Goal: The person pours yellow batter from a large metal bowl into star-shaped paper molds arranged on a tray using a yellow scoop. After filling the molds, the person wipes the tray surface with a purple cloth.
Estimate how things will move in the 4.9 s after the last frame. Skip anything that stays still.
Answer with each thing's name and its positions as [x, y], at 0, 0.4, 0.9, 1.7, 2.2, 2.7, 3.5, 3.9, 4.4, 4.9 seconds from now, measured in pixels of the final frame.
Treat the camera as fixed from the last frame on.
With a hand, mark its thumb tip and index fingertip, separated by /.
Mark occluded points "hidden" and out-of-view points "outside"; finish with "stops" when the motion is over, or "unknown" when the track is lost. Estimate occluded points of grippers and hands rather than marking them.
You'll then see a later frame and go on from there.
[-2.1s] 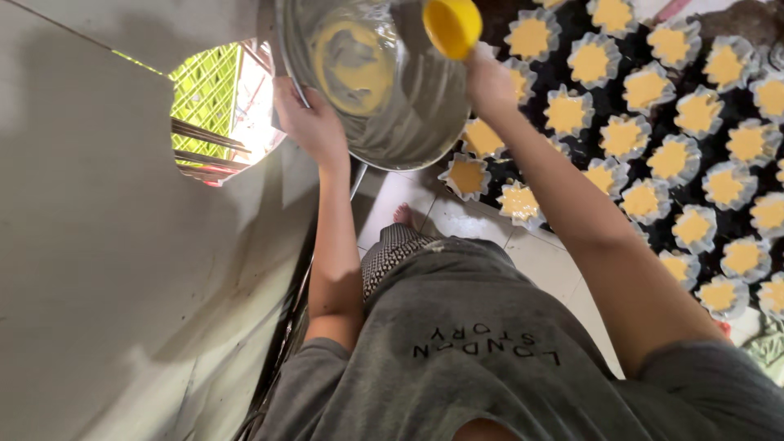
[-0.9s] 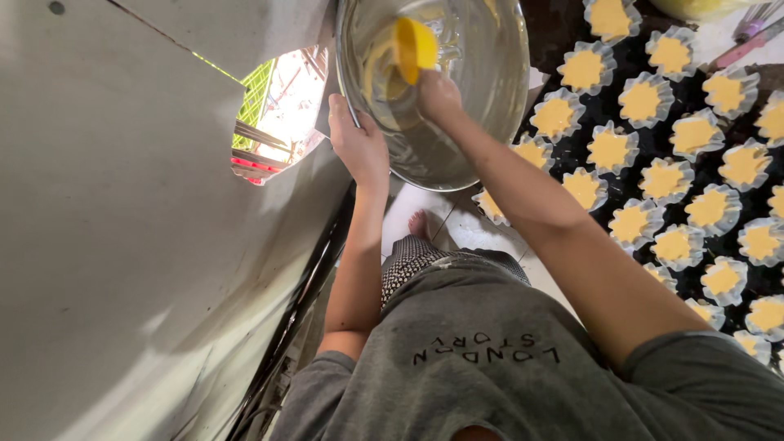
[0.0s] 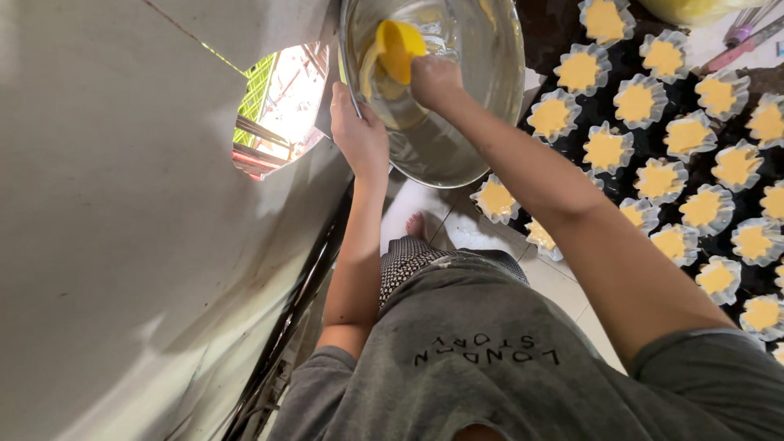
yellow plastic scoop: [401, 50] [388, 92] [436, 76] [426, 89] [421, 73] [478, 31] [425, 47] [429, 87] [394, 108] [423, 59]
left hand: [360, 107]/[341, 83] [359, 107]/[341, 85] [366, 100]/[349, 77] [370, 101]/[350, 81] [362, 107]/[339, 83] [366, 111]/[348, 88] [368, 97]/[350, 73] [374, 100]/[358, 75] [363, 107]/[354, 95] [363, 120]/[351, 100]
right hand: [421, 75]/[421, 76] [423, 113]/[419, 109] [464, 102]/[466, 95] [436, 118]/[435, 116] [432, 103]/[433, 103] [496, 65]/[496, 57] [463, 68]/[454, 74] [448, 109]/[449, 102] [419, 106]/[419, 110] [445, 66]/[440, 73]

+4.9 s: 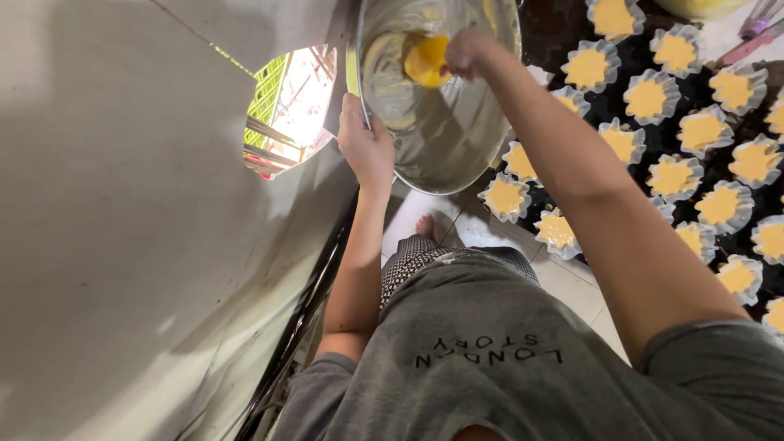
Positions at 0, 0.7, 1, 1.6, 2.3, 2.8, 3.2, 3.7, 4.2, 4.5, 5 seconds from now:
large metal bowl: [437, 81] [426, 78] [425, 93] [419, 92] [410, 93] [421, 94] [418, 90] [415, 100] [419, 110] [420, 96] [443, 67]
yellow plastic scoop: [429, 60] [392, 97] [460, 120] [442, 43] [481, 46] [480, 63] [448, 6] [466, 53] [410, 131] [380, 123] [646, 114]
left hand: [369, 119]/[357, 100] [362, 120]/[341, 96] [356, 132]/[340, 105] [347, 131]/[334, 98] [348, 139]/[341, 109] [364, 148]/[366, 117] [363, 144]/[361, 113] [339, 128]/[336, 105] [350, 116]/[342, 106] [353, 114]/[344, 111] [368, 120]/[353, 120]
right hand: [451, 66]/[446, 73] [428, 95]/[424, 95] [483, 116]/[479, 127] [486, 58]/[483, 67] [519, 66]/[514, 78] [518, 56]/[510, 68] [498, 0]/[497, 10] [492, 79]/[490, 69] [431, 157]/[437, 149] [418, 136]/[410, 146] [678, 151]/[667, 167]

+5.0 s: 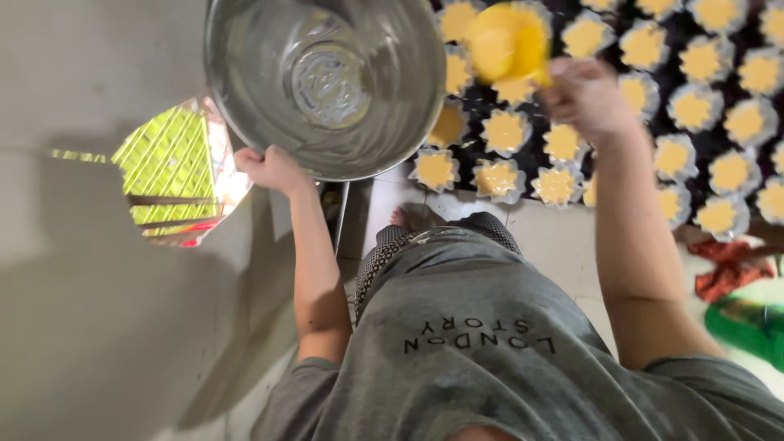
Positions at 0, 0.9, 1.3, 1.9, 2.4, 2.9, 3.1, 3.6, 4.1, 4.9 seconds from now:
large metal bowl: [325, 71] [328, 60] [331, 59] [330, 64] [328, 58] [341, 54] stops
yellow plastic scoop: [507, 44] [625, 21] outside outside [565, 0] outside outside outside outside outside
left hand: [274, 148]/[257, 154] [284, 147]/[265, 148] [292, 150]/[274, 152] [290, 152]/[273, 155] [291, 148]/[270, 151] [272, 123]/[237, 135] [315, 88]/[275, 84] outside outside outside
right hand: [549, 67]/[546, 85] [644, 40]/[643, 39] [615, 19]/outside [576, 43]/[568, 24] [572, 38]/[573, 33] [668, 0]/[655, 2] [717, 9]/[706, 14] outside outside outside

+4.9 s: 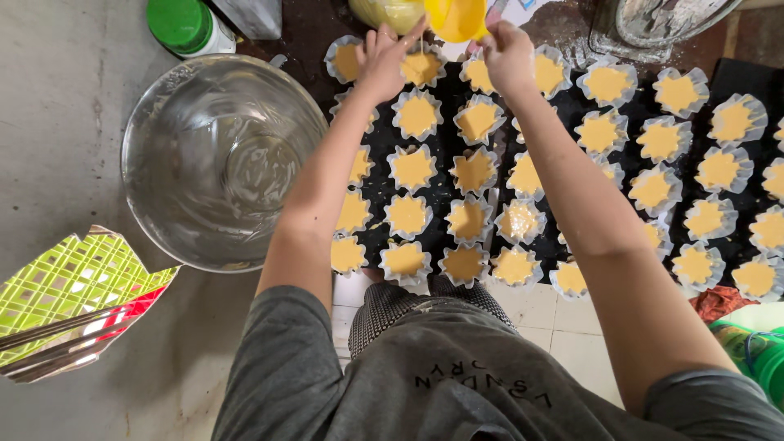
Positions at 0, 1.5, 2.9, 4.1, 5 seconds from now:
yellow plastic scoop: [456, 18] [544, 34] [552, 20] [526, 66] [519, 64]
left hand: [386, 70]/[427, 24] [476, 49]/[520, 20] [464, 48]/[514, 40] [477, 99]/[519, 55] [470, 72]/[513, 45]
right hand: [486, 33]/[483, 34] [585, 63]/[583, 54] [603, 42]/[589, 23] [544, 88]/[544, 85] [551, 87]/[547, 81]

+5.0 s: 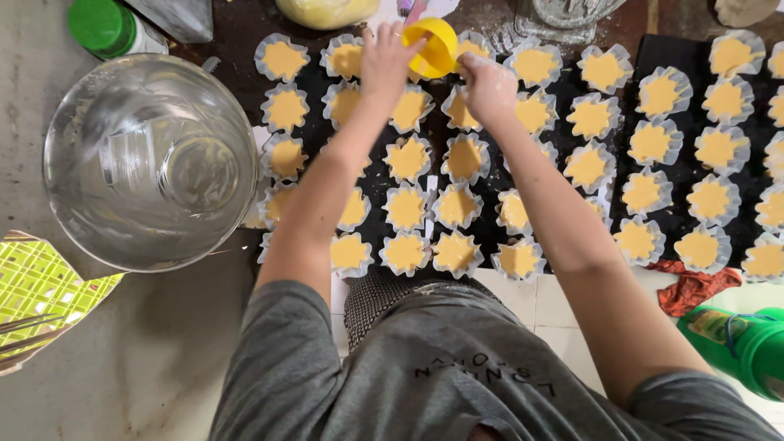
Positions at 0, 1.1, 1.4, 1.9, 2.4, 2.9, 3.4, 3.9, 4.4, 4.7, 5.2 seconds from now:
yellow plastic scoop: [431, 48] [474, 63] [520, 115] [483, 188] [423, 222] [418, 211] [417, 199] [427, 231] [423, 211] [424, 214] [416, 208]
left hand: [393, 61]/[431, 31] [389, 110]/[428, 64] [400, 150]/[435, 110] [376, 217]/[413, 205] [389, 204]/[418, 191] [390, 222]/[416, 204] [366, 219]/[406, 195] [398, 222]/[422, 186] [400, 218]/[429, 194] [391, 212]/[434, 205] [363, 196]/[417, 181]
right hand: [465, 69]/[461, 63] [507, 66]/[499, 64] [548, 114]/[542, 120] [516, 218]/[514, 216] [455, 246]/[454, 238] [458, 241]/[454, 236] [453, 233]/[445, 224] [444, 258]/[442, 253] [453, 241]/[453, 234] [451, 241]/[452, 230] [448, 234]/[447, 224]

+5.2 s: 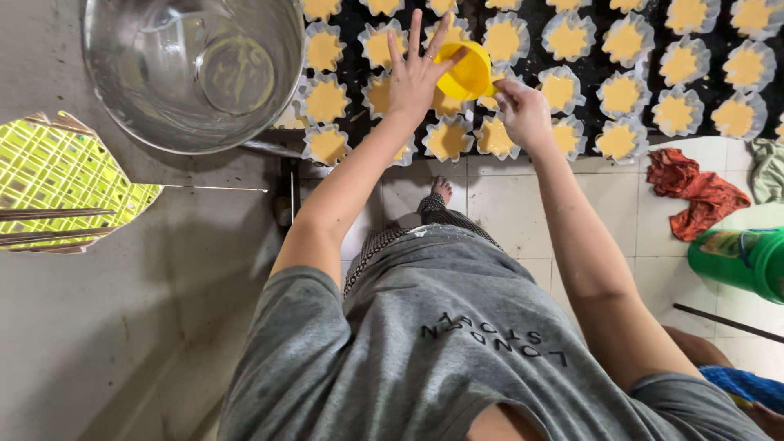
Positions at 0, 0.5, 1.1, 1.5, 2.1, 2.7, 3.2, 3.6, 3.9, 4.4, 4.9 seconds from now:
large metal bowl: [194, 55] [194, 55] [194, 55] [194, 55] [194, 55] [194, 55] [194, 55] [194, 55] [196, 21] [646, 55] outside
yellow plastic scoop: [464, 70] [466, 65] [465, 35] [479, 44] [476, 92] [444, 67] [241, 78] [214, 79] stops
left hand: [407, 70]/[463, 45] [406, 71]/[454, 55] [447, 105]/[474, 62] [420, 112]/[448, 78] [437, 109]/[453, 75] [383, 107]/[378, 45] [223, 149]/[179, 114] [187, 158]/[131, 143] [120, 136]/[53, 132] [496, 50]/outside outside
right hand: [498, 95]/[496, 86] [504, 88]/[501, 81] [502, 72]/[500, 63] [514, 82]/[504, 69] [495, 118]/[493, 115] [464, 102]/[467, 93] [286, 86]/[301, 65] [277, 103]/[289, 78] [339, 106]/[341, 80] [646, 192]/[658, 170] outside

